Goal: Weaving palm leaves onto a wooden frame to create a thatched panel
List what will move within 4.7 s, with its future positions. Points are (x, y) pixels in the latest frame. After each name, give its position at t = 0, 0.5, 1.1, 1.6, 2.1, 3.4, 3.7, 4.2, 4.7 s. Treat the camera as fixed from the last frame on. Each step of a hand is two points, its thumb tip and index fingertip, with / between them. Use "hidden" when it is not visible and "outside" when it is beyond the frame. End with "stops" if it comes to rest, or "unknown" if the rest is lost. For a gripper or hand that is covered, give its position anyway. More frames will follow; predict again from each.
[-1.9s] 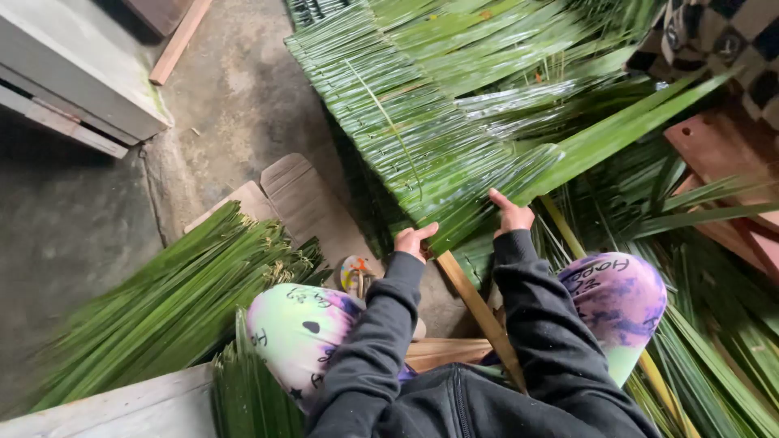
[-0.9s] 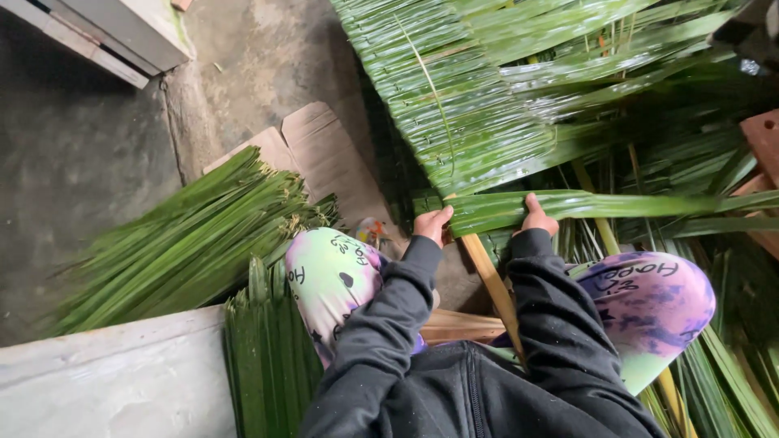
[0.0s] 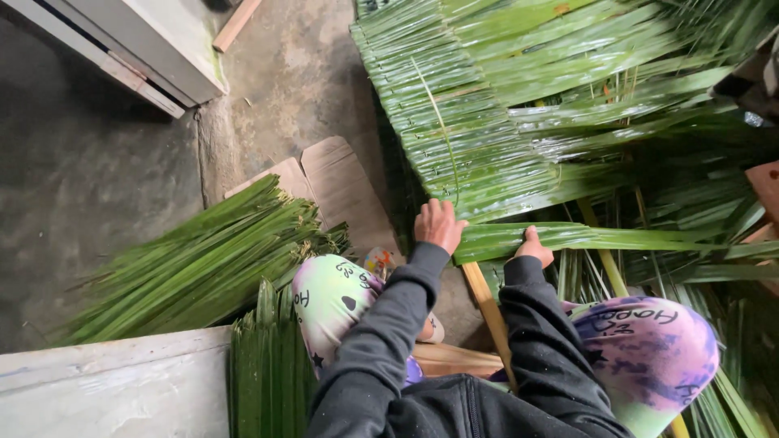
thatched palm panel on wooden slat: (469, 109) (469, 111) (472, 116) (472, 116) (476, 128) (469, 109) stops
folded green palm leaf: (554, 237) (548, 235) (539, 245) (539, 224) (542, 214) (544, 199) stops
thin stitching strip: (439, 119) (439, 119) (439, 119) (439, 119) (439, 119) (439, 119) (442, 108) (460, 123) (451, 125)
left hand: (464, 223)/(447, 207) (439, 218)/(436, 211) (447, 234)/(445, 236) (445, 230)/(443, 234) (456, 224)/(444, 227) (454, 206)/(444, 209) (457, 148)/(446, 145) (447, 80)/(446, 70) (425, 83)/(431, 78)
right hand: (530, 227)/(540, 246) (528, 223)/(537, 244) (526, 233)/(535, 253) (524, 213)/(539, 233) (520, 204)/(528, 221) (472, 201)/(487, 214) stops

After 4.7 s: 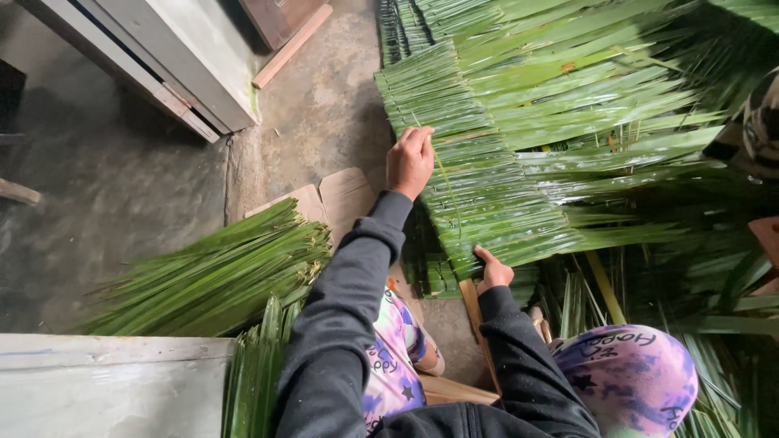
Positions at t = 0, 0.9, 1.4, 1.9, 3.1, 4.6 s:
thin stitching strip: (443, 174) (459, 229) (464, 238) (464, 246) hidden hidden
left hand: (429, 134)/(434, 130) (460, 233)/(458, 231) (462, 241)/(459, 239) (463, 247)/(460, 249) (427, 240)/(430, 238) (458, 277)/(458, 270)

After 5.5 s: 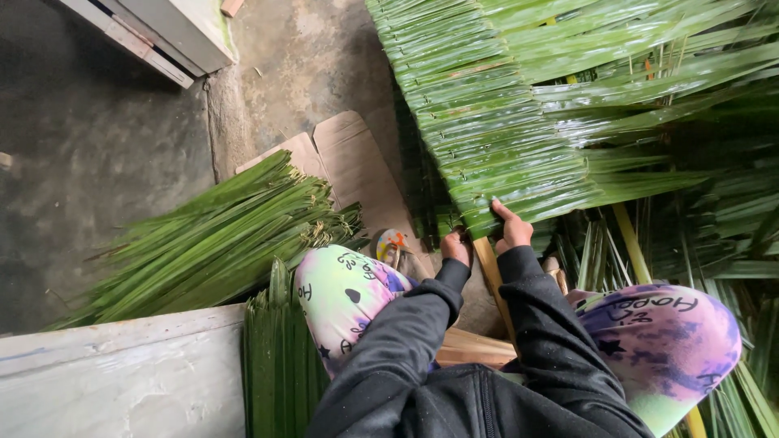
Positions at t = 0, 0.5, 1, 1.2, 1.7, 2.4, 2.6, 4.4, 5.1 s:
thatched palm panel on wooden slat: (499, 103) (498, 101) (500, 97) (495, 96) (496, 90) (498, 93) (497, 91) (467, 124) (281, 284)
thin stitching strip: hidden hidden hidden hidden (482, 201) (505, 248) (507, 248) hidden hidden
left hand: (465, 226)/(472, 223) (462, 230)/(469, 228) (460, 225)/(471, 224) (463, 229)/(467, 223) (486, 194)/(483, 198) (574, 292)/(577, 298) (569, 303)/(582, 304) (294, 369)/(273, 369) (286, 358)/(272, 370)
right hand: (487, 193)/(499, 208) (485, 194)/(498, 211) (491, 194)/(504, 209) (491, 197)/(504, 211) (487, 189)/(503, 202) (495, 193)/(504, 198) (496, 192)/(503, 197) (558, 177)/(593, 198) (304, 338)/(301, 307)

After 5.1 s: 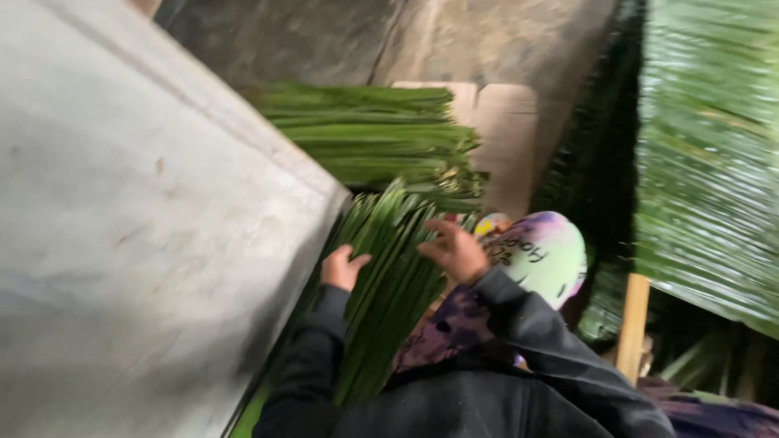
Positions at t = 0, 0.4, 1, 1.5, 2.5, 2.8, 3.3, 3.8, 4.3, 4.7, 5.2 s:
pair of long green palm leaves: hidden (417, 244) (400, 258) (390, 262) (401, 261) (411, 260) (414, 258) (441, 253) (681, 275) (623, 291) (610, 289)
left hand: (370, 258)/(352, 260) (412, 258)/(400, 259) (384, 242)/(375, 240) (362, 242)/(352, 234) (390, 249)/(380, 234) (408, 253)/(398, 238) (415, 252)/(409, 241) (438, 253)/(429, 233) (667, 273)/(699, 255) (628, 293)/(628, 272) (625, 287)/(627, 275)
right hand: (418, 249)/(425, 224) (429, 235)/(432, 228) (432, 238)/(434, 222) (443, 231)/(442, 215) (440, 229)/(444, 221) (437, 235)/(440, 224) (441, 237)/(444, 224) (459, 218)/(469, 209) outside (735, 334)/(746, 353) (715, 334)/(707, 351)

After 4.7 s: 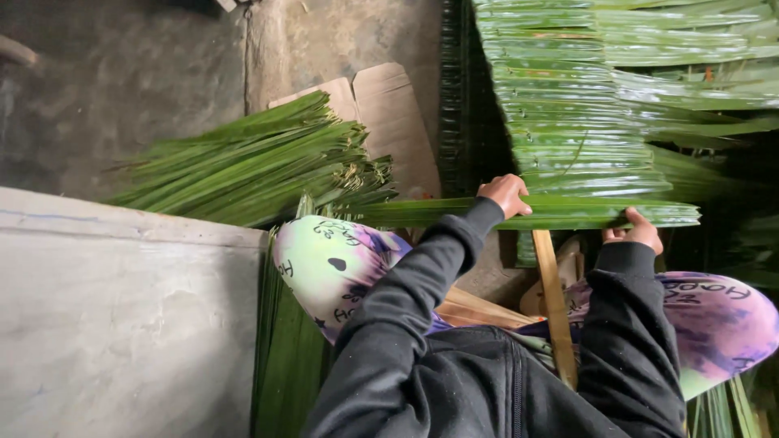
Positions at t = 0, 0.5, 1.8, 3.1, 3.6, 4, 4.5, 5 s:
thatched palm panel on wooden slat: (584, 85) (584, 85) (584, 85) (584, 85) (584, 85) (584, 85) (564, 102) (556, 92)
pair of long green palm leaves: (529, 212) (523, 214) (508, 220) (520, 221) (519, 221) (519, 218) (553, 222) (554, 227)
left hand: (531, 213)/(525, 194) (526, 208)/(524, 197) (502, 219)/(503, 208) (511, 215)/(505, 201) (512, 213)/(506, 201) (513, 219)/(495, 201) (512, 216)/(499, 211) (517, 218)/(500, 211)
right hand: (623, 209)/(638, 220) (616, 214)/(619, 230) (555, 213)/(556, 228) (535, 211)/(539, 223) (534, 211)/(536, 220) (535, 212)/(537, 220) (531, 214)/(535, 224) (531, 220)/(534, 237)

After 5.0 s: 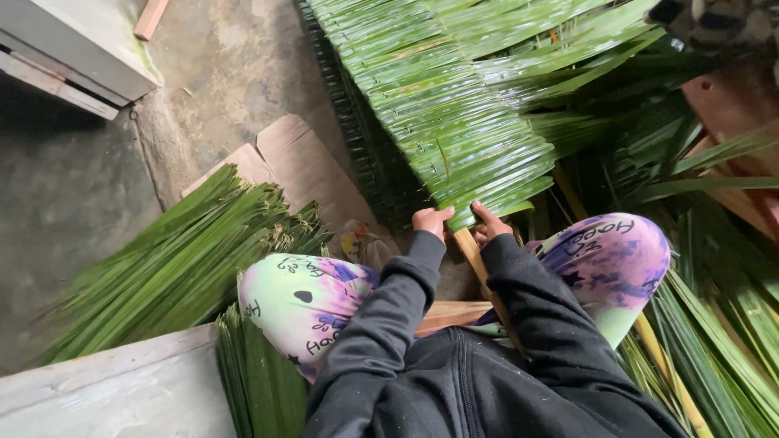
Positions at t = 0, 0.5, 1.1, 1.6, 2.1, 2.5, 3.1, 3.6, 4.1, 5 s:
thatched palm panel on wooden slat: (444, 88) (442, 87) (447, 84) (450, 89) (449, 94) (448, 91) (477, 50) (465, 36) (464, 45) (465, 57)
thin stitching strip: (442, 158) (442, 158) (442, 158) (442, 158) (442, 158) (442, 158) (442, 158) (445, 131) (448, 98) (450, 142)
pair of long green palm leaves: (493, 203) (510, 184) (521, 195) (511, 184) (503, 178) (506, 175) (525, 133) (514, 134) (513, 140) (510, 141)
left hand: (458, 207)/(442, 206) (452, 206)/(436, 205) (444, 193)/(442, 199) (439, 194)/(437, 201) (440, 192)/(431, 198) (443, 191)/(433, 197) (462, 143)/(453, 149) (454, 147)/(449, 168) (436, 57)/(448, 40) (448, 136)/(446, 133)
right hand: (470, 205)/(480, 218) (494, 172)/(506, 190) (508, 186)/(518, 206) (497, 175)/(504, 191) (492, 162)/(502, 183) (493, 160)/(501, 184) (471, 124)/(487, 136) (457, 132)/(474, 145) (455, 136)/(471, 148) (454, 137)/(469, 149)

